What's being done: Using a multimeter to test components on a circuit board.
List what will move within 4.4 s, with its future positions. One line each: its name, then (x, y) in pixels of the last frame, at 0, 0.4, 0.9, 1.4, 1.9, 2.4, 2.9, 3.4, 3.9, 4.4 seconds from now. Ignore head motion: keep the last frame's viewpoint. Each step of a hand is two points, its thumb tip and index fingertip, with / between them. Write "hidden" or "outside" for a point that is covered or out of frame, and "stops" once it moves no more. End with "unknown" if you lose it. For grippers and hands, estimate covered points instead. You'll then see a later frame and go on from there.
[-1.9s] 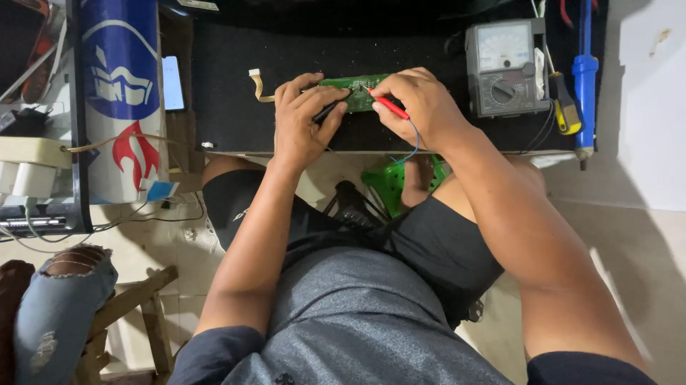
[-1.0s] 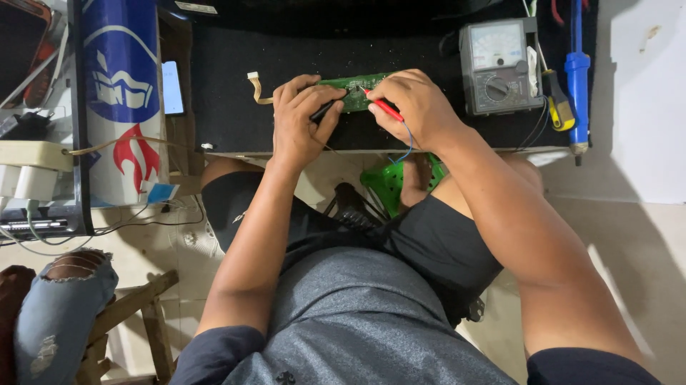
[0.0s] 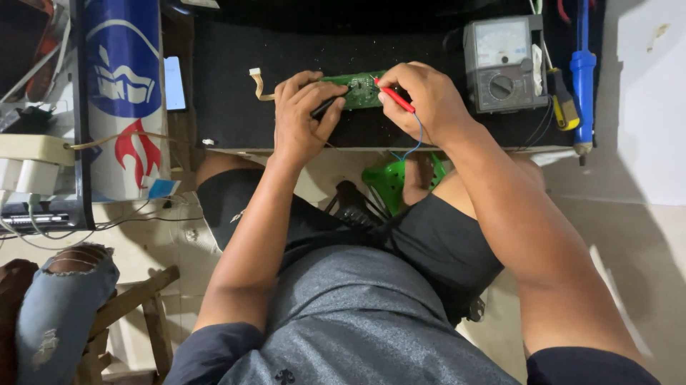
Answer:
red multimeter probe: (396, 97) (396, 100) (396, 100) (404, 88) (406, 84) (404, 86) (403, 81) (403, 81) (405, 81) (399, 88)
right hand: (384, 97)/(384, 87) (386, 100)/(383, 91) (384, 100)/(381, 92) (391, 90)/(386, 77) (391, 87)/(388, 73) (390, 89)/(388, 81) (387, 84)/(388, 77) (385, 83)/(387, 77) (390, 85)/(390, 76) (386, 88)/(383, 77)

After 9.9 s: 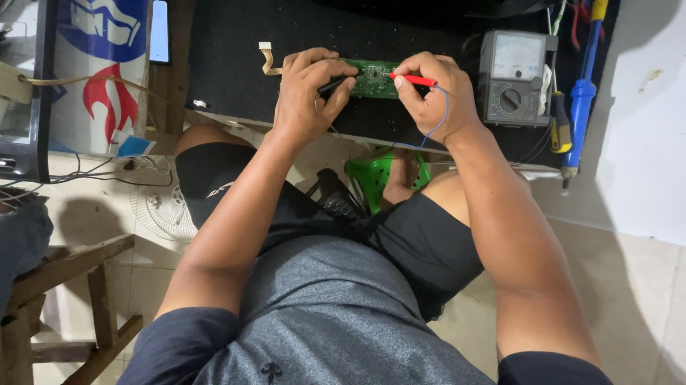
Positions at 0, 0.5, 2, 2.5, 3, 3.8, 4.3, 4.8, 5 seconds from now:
red multimeter probe: (415, 79) (420, 71) (419, 96) (416, 88) (411, 91) (409, 91) (407, 89) (407, 86) (410, 99)
left hand: (351, 80)/(351, 71) (352, 79)/(351, 69) (358, 83)/(360, 75) (355, 78)/(356, 67) (351, 75)/(352, 67) (351, 75)/(353, 66) (351, 75)/(352, 65) (350, 75)/(350, 66) (351, 86)/(352, 86)
right hand: (401, 80)/(399, 76) (403, 66)/(400, 65) (407, 94)/(407, 89) (405, 89)/(406, 76) (401, 93)/(403, 80) (399, 91)/(399, 81) (395, 89)/(397, 78) (397, 87)/(397, 77) (398, 98)/(399, 89)

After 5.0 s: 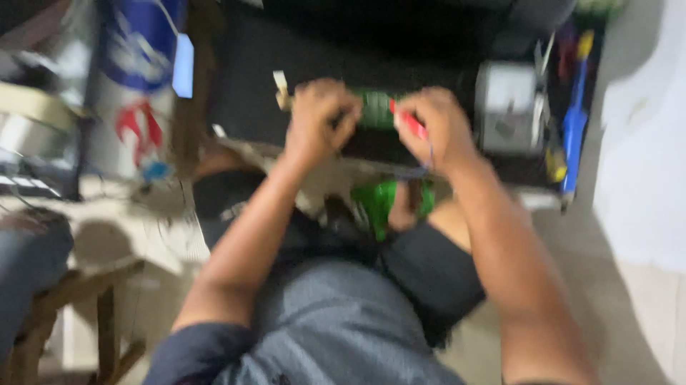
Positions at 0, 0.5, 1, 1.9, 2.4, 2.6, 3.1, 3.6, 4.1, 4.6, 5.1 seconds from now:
red multimeter probe: (411, 122) (409, 106) (412, 100) (420, 94) (412, 104) stops
black multimeter probe: (339, 117) (339, 104) (343, 90) (346, 91) (339, 104) stops
left hand: (355, 111)/(356, 111) (357, 102)/(358, 92) (361, 93)/(362, 80) (361, 95)/(363, 81) (361, 99)/(359, 95) (355, 98)/(356, 88) stops
right hand: (399, 121)/(400, 113) (399, 110)/(398, 97) (402, 103)/(401, 92) (407, 94)/(410, 81) (402, 103)/(405, 97) (403, 108)/(404, 98) (399, 106)/(399, 97) (400, 106)/(399, 97) (401, 106)/(399, 99) (399, 106)/(399, 104) (398, 107)/(399, 98)

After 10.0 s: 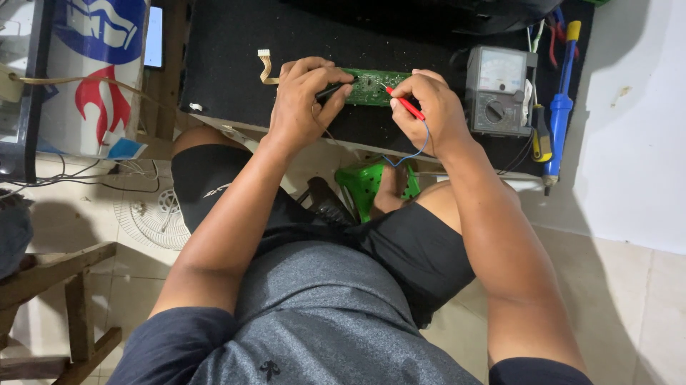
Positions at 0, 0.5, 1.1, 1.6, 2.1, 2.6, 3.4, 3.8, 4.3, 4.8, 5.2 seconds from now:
red multimeter probe: (405, 104) (406, 102) (407, 102) (407, 104) (406, 103) (405, 100) (403, 100) (404, 104) (414, 95) stops
right hand: (396, 102)/(397, 97) (399, 100)/(398, 95) (399, 101)/(399, 95) (399, 103)/(399, 97) (397, 102)/(398, 96) (399, 101)/(398, 95) (395, 100)/(395, 93) (395, 100)/(395, 97) (405, 95)/(402, 84) (407, 94)/(405, 85) (402, 87)/(404, 78)

